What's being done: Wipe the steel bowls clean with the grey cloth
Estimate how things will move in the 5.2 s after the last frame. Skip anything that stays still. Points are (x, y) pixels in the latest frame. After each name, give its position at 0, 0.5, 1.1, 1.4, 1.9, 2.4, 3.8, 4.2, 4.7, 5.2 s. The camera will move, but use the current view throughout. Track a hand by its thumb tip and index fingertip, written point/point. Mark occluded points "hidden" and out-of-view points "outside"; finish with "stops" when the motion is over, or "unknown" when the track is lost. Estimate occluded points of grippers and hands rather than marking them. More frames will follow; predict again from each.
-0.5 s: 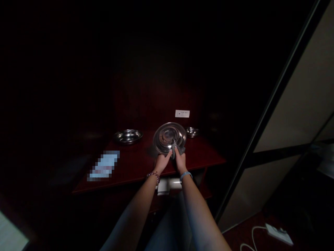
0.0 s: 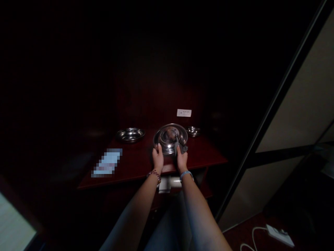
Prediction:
large round steel bowl: (171, 139) (167, 141) (175, 148) (175, 147) (175, 148) (175, 148) (172, 147) (172, 148) stops
grey cloth: (181, 147) (190, 147) (182, 144) (179, 145) (181, 142) (173, 142) (169, 158) (175, 147) (167, 151) (176, 160)
left hand: (159, 145)/(162, 145) (160, 149)/(160, 147) (163, 149)/(166, 149) (163, 150)/(166, 149) (164, 151)/(165, 146) (165, 147)/(167, 145) (159, 146)/(164, 150) stops
right hand: (178, 146)/(177, 146) (191, 147)/(188, 149) (182, 148)/(184, 139) (177, 150)/(178, 142) (180, 146)/(180, 137) (174, 145)/(173, 137) (168, 159)/(166, 155) (178, 150)/(173, 149) (171, 154)/(165, 148) (177, 161)/(171, 159)

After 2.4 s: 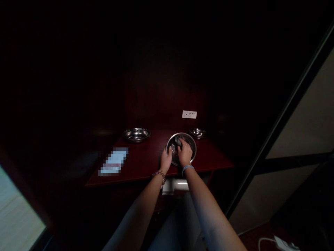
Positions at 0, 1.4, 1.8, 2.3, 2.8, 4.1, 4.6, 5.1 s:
grey cloth: (178, 143) (173, 160) (180, 148) (172, 152) (181, 161) (175, 159) (175, 159) (179, 155)
right hand: (179, 147)/(179, 139) (173, 160)/(171, 157) (183, 152)/(178, 150) (176, 155)/(170, 149) (182, 163)/(176, 160) (176, 161)/(174, 154) (178, 157)/(173, 155) (182, 151)/(179, 151)

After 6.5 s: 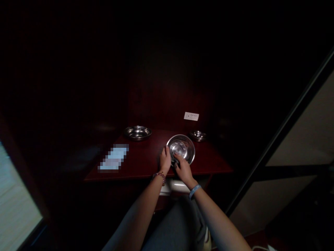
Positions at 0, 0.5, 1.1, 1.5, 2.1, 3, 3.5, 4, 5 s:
large round steel bowl: (181, 151) (181, 151) (184, 151) (182, 150) (179, 150) (181, 147) (189, 143) (180, 143) (180, 146)
grey cloth: (175, 160) (180, 162) (186, 159) (175, 163) (192, 157) (196, 158) (199, 159) (197, 159) (196, 155)
left hand: (167, 146)/(171, 148) (168, 146)/(171, 147) (173, 147)/(175, 147) (169, 145)/(173, 147) (166, 145)/(171, 147) (170, 145)/(171, 143) (187, 161)/(185, 156) (172, 148)/(175, 153) (170, 147)/(173, 151)
right hand: (177, 165)/(173, 155) (184, 169)/(176, 162) (189, 167)/(183, 158) (177, 169)/(171, 158) (195, 158)/(190, 151) unknown

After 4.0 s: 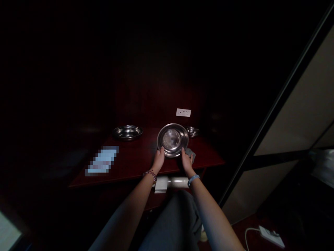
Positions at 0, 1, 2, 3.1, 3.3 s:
grey cloth: (190, 155) (189, 151) (181, 144) (172, 156) (172, 158)
right hand: (181, 150)/(177, 154) (192, 154)/(189, 147) (183, 149)/(178, 146) (174, 158)/(172, 153) (175, 156)/(173, 153)

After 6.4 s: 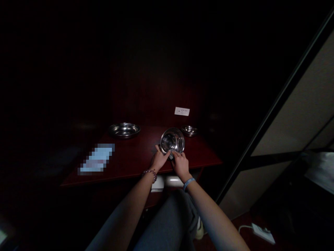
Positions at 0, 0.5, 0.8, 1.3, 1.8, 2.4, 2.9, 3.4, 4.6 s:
grey cloth: (172, 156) (172, 156) (173, 156) (173, 155) (169, 155) (176, 141) (178, 149) (171, 155) (190, 148)
left hand: (170, 151)/(163, 146) (170, 151)/(163, 149) (172, 153)/(168, 153) (173, 153)/(169, 152) (160, 146)/(161, 144) (160, 145)/(162, 144) (160, 146)/(163, 145) (162, 145)/(160, 141) (162, 150)/(162, 145)
right hand: (174, 160)/(171, 152) (174, 160)/(171, 152) (174, 160)/(172, 152) (175, 157)/(175, 150) (169, 159)/(168, 152) (180, 148)/(173, 141) (179, 152)/(175, 146) (172, 158)/(170, 152) (193, 149)/(191, 145)

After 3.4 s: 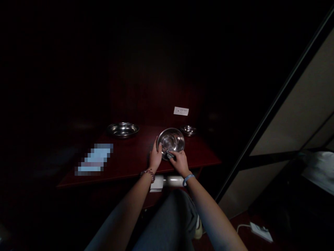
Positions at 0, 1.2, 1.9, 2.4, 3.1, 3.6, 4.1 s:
grey cloth: (171, 155) (189, 147) (185, 149) stops
left hand: (161, 144)/(159, 141) (161, 150)/(161, 145) (163, 146)/(158, 139) (167, 148)/(161, 139) (163, 147)/(154, 140) stops
right hand: (171, 158)/(170, 152) (192, 149)/(190, 145) (183, 149)/(182, 149) stops

